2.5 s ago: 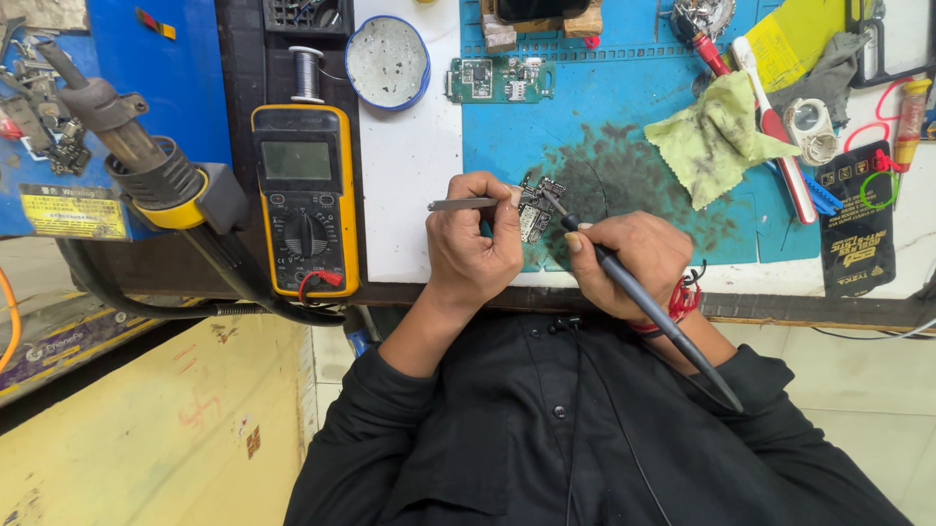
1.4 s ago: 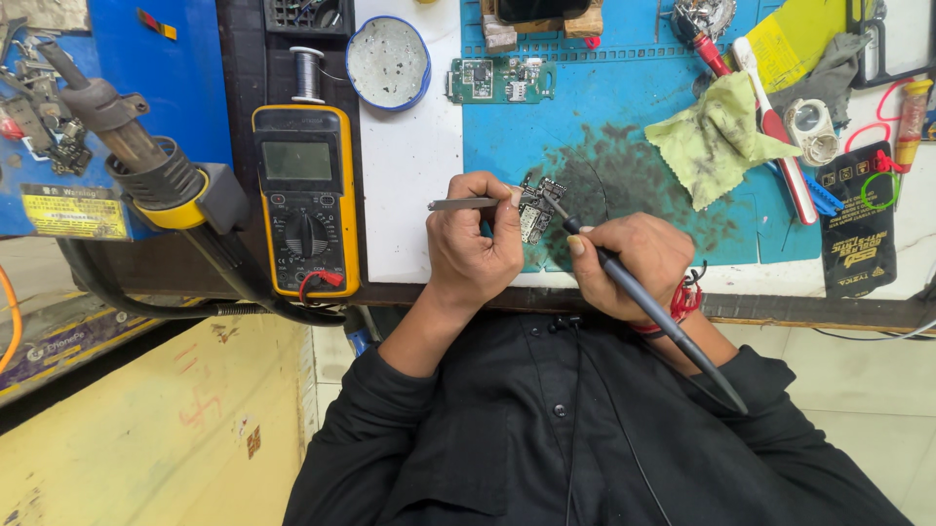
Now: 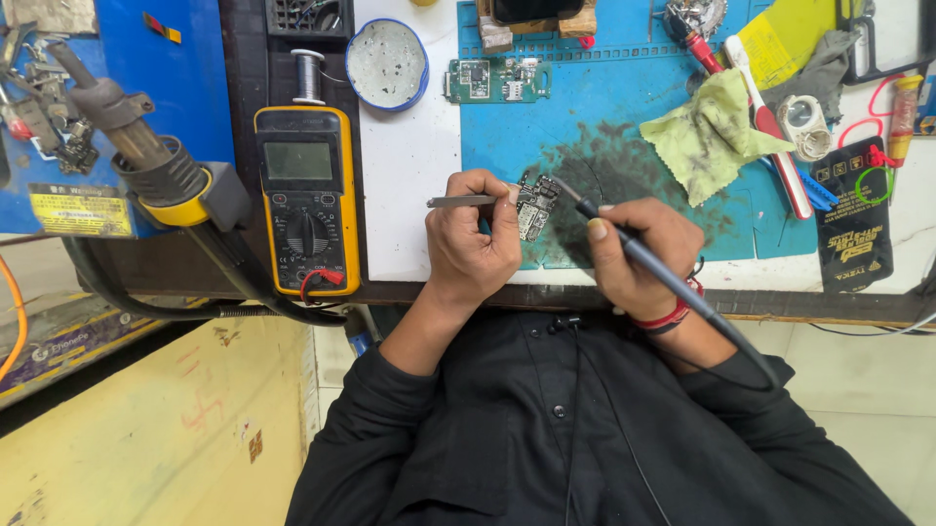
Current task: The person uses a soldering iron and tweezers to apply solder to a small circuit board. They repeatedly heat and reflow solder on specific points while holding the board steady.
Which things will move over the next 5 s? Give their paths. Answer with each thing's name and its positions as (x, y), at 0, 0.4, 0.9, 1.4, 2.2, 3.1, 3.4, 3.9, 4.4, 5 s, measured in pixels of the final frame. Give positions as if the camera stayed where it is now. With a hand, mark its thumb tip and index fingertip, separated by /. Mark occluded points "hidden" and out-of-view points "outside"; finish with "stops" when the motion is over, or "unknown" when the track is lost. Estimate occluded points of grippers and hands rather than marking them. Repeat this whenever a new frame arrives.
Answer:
grey soldering iron: (652, 264) (612, 263) (621, 269) (663, 277) (654, 275) (648, 275) (649, 273) (646, 274) (647, 280) (643, 292)
metal tweezers: (471, 200) (461, 203) (459, 253) (487, 240) stops
small black circuit board: (534, 206) (536, 217) (537, 213) (535, 201) (537, 185) stops
left hand: (511, 190)/(498, 188) (500, 195)/(486, 185) (497, 246)/(489, 228) (523, 225)/(516, 218) stops
right hand: (593, 218)/(608, 214) (580, 227)/(580, 203) (574, 231)/(606, 189) (598, 228)/(601, 208) (597, 235)/(604, 225) (587, 233)/(597, 227) (588, 233)/(597, 227) (585, 235)/(594, 229) (588, 236)/(599, 228) (585, 250)/(592, 241)

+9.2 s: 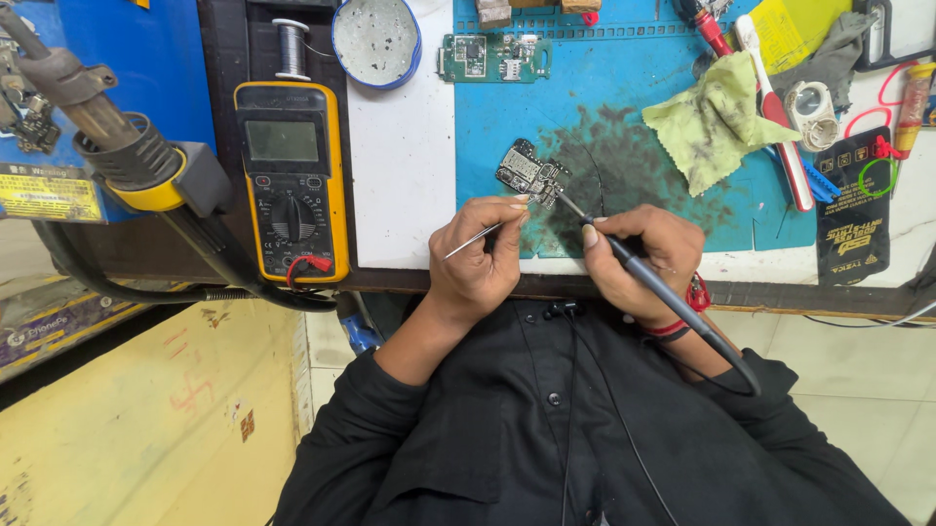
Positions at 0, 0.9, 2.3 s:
grey soldering iron: (646, 275) (597, 258) (585, 244)
metal tweezers: (483, 232) (441, 220) (450, 216)
small black circuit board: (531, 171) (529, 179) (540, 198)
left hand: (522, 212)/(515, 207) (478, 212)/(462, 203) (489, 210)/(476, 197)
right hand: (589, 229)/(601, 228) (583, 227)/(569, 199) (539, 225)/(573, 171)

